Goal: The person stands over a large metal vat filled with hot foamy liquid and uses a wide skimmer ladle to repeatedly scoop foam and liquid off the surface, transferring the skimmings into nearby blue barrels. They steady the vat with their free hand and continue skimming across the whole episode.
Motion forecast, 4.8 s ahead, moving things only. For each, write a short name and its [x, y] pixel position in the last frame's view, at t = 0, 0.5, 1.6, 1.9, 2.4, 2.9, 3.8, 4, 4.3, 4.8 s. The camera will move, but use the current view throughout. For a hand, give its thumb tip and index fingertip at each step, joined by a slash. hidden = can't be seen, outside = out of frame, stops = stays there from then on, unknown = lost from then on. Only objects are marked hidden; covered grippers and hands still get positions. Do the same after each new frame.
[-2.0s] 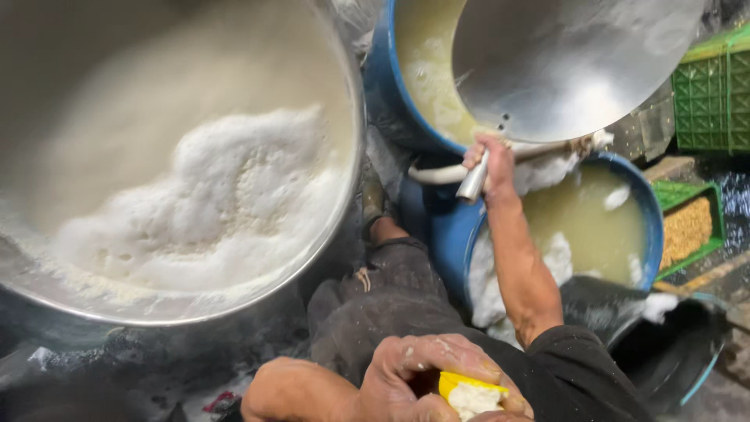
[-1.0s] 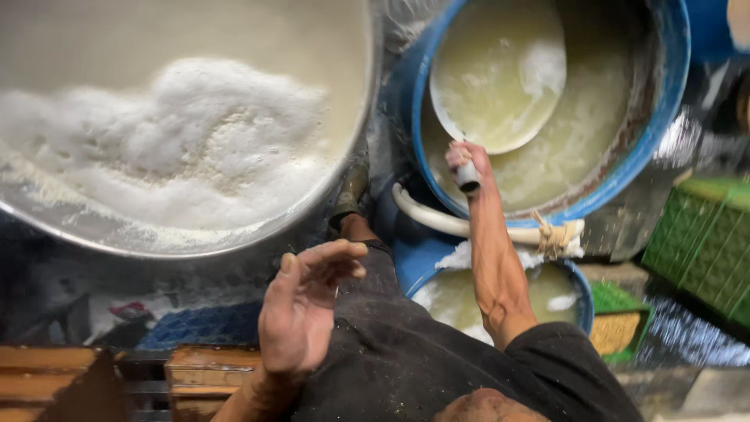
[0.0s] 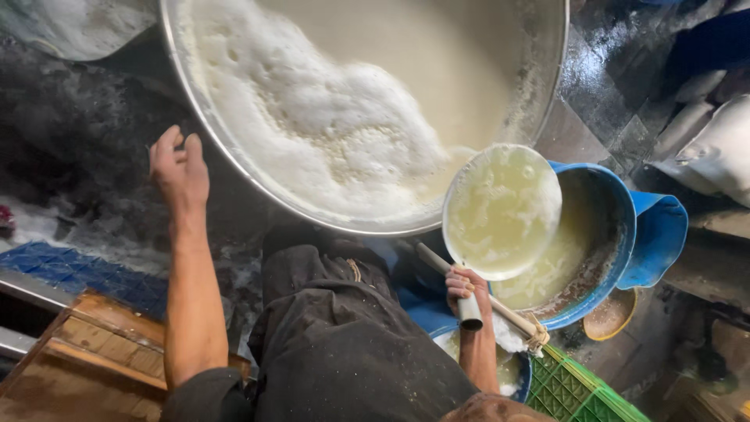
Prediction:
wide metal ladle: [502, 213] [367, 124] [478, 166] [579, 316] [524, 264] [522, 230] [491, 205] [435, 172] [362, 132] [315, 106]
left hand: [194, 138]/[176, 126] [200, 58]/[178, 49] [249, 78]/[219, 50] [444, 215]/[444, 182] [449, 201]/[447, 175] [452, 198]/[448, 174] [289, 98]/[265, 83] [200, 84]/[151, 68] [211, 70]/[174, 68] [212, 93]/[177, 95]
right hand: [460, 268]/[464, 273] [349, 209]/[348, 205] [439, 203]/[440, 208] [534, 283]/[532, 289] [478, 256]/[482, 262] [480, 258]/[483, 263] [458, 275]/[462, 277] [413, 251]/[412, 250] [349, 217]/[348, 214] [321, 186]/[325, 184]

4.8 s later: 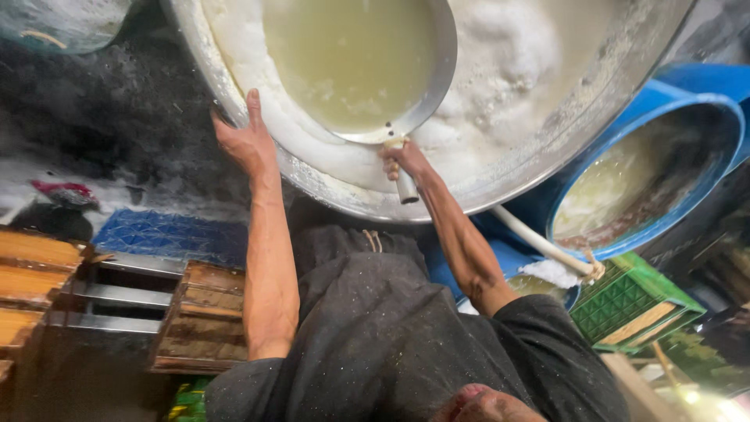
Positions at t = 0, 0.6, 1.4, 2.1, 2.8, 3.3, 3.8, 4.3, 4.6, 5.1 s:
wide metal ladle: [361, 56] [563, 111] [585, 203] [602, 168] [591, 175] [452, 103] [377, 79] [489, 94] [609, 205] [591, 214]
left hand: [254, 89]/[216, 95] [266, 73]/[222, 62] [524, 154]/[522, 129] [522, 149]/[515, 124] [453, 89]/[435, 67] [246, 51]/[180, 51] [254, 76]/[215, 79] [220, 54]/[168, 54] [434, 120]/[433, 90] [537, 148]/[547, 114]
right hand: [380, 154]/[385, 152] [519, 162]/[522, 162] [548, 190]/[545, 189] [542, 207]/[544, 213] [540, 234]/[543, 234] [439, 198]/[437, 193] [386, 161]/[391, 156] [463, 125]/[468, 124] [573, 192]/[570, 192] [562, 201]/[561, 201]

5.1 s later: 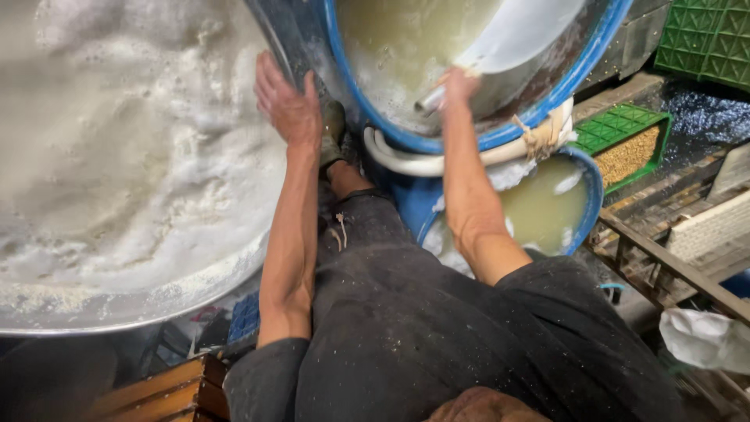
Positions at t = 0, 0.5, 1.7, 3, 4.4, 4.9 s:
wide metal ladle: [510, 26] outside [300, 74] [199, 122] outside outside
left hand: [313, 66]/[257, 40] [303, 78]/[259, 58] [39, 267]/[18, 277] [44, 276]/[41, 295] [313, 78]/[263, 66] [323, 36]/[269, 26]
right hand: [452, 52]/[451, 53] [381, 67]/[387, 68] [367, 182]/[370, 180] [215, 170]/[220, 164] [384, 79]/[389, 79] [447, 102]/[454, 103]

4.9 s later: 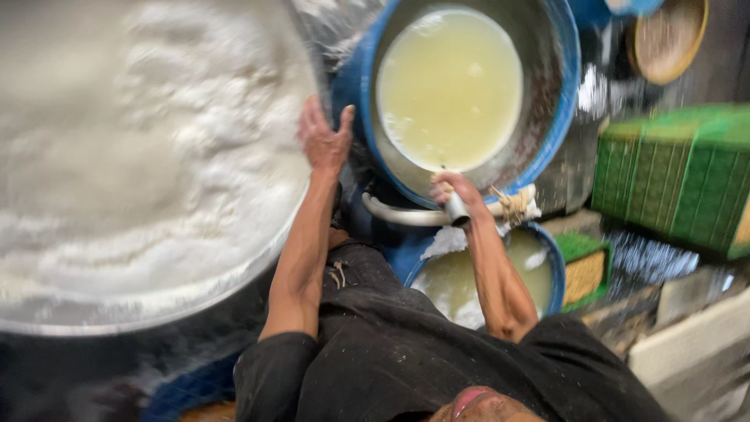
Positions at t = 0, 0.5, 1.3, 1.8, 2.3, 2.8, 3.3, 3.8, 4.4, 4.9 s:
wide metal ladle: [450, 91] [353, 109] [140, 185] [160, 198] [184, 159] [335, 49] [280, 92] [38, 45] [19, 139] [115, 101]
left hand: [350, 108]/[310, 95] [102, 185]/[71, 188] [22, 261]/[7, 278] [38, 269]/[15, 284] outside [165, 315]/[177, 309] [165, 326]/[186, 319] [117, 321]/[139, 312] [129, 313]/[145, 304] [154, 305]/[168, 300]
right hand: [437, 178]/[442, 180] [386, 198]/[385, 200] [200, 251]/[200, 245] [180, 232]/[183, 227] [189, 204]/[193, 201] [326, 152]/[336, 145] [286, 161]/[296, 172] [34, 34]/[47, 44] [61, 86]/[60, 79] [155, 71]/[161, 54]

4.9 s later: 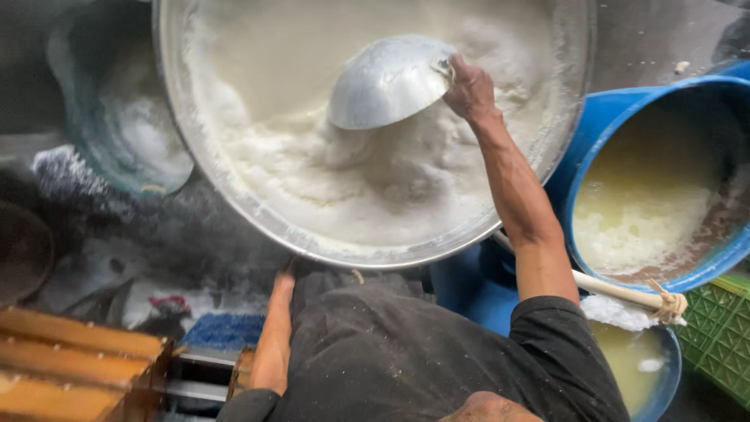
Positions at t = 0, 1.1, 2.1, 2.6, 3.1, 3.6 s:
wide metal ladle: [390, 82] [424, 73] [323, 92] [426, 130] [521, 166] [470, 109]
left hand: [296, 248]/[299, 248] [265, 233]/[268, 233] [277, 250]/[274, 246] [292, 254]/[290, 251] [283, 251]/[281, 250] [249, 234]/[250, 235]
right hand: [436, 74]/[448, 64] [441, 140]/[444, 141] [381, 83]/[381, 70] unknown

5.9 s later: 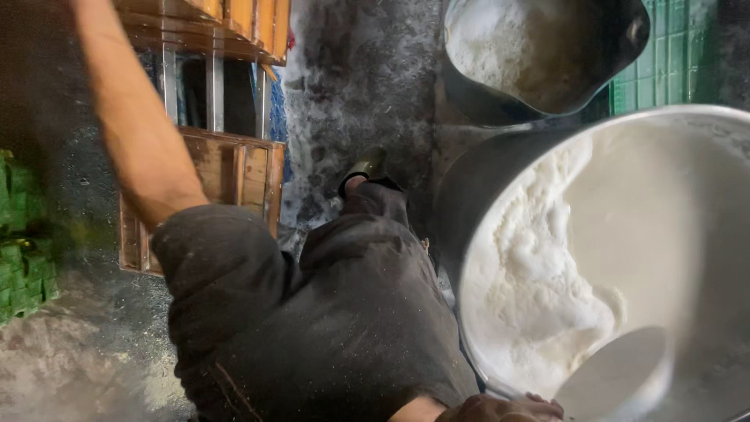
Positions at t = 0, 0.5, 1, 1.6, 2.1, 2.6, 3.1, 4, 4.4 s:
wide metal ladle: [618, 377] [634, 265] [584, 218] [582, 377] [597, 367] [670, 306] [628, 264] [568, 310] [560, 355]
yellow piece of tofu: hidden hidden hidden [403, 225] [533, 414] [670, 213] hidden hidden hidden
right hand: [536, 377]/[527, 383] [539, 263]/[530, 276] [502, 242]/[495, 255] [487, 342]/[480, 339] [519, 347]/[510, 352] [664, 319]/[651, 321] [628, 276]/[633, 273] [579, 377]/[582, 374] [544, 407]/[544, 403]

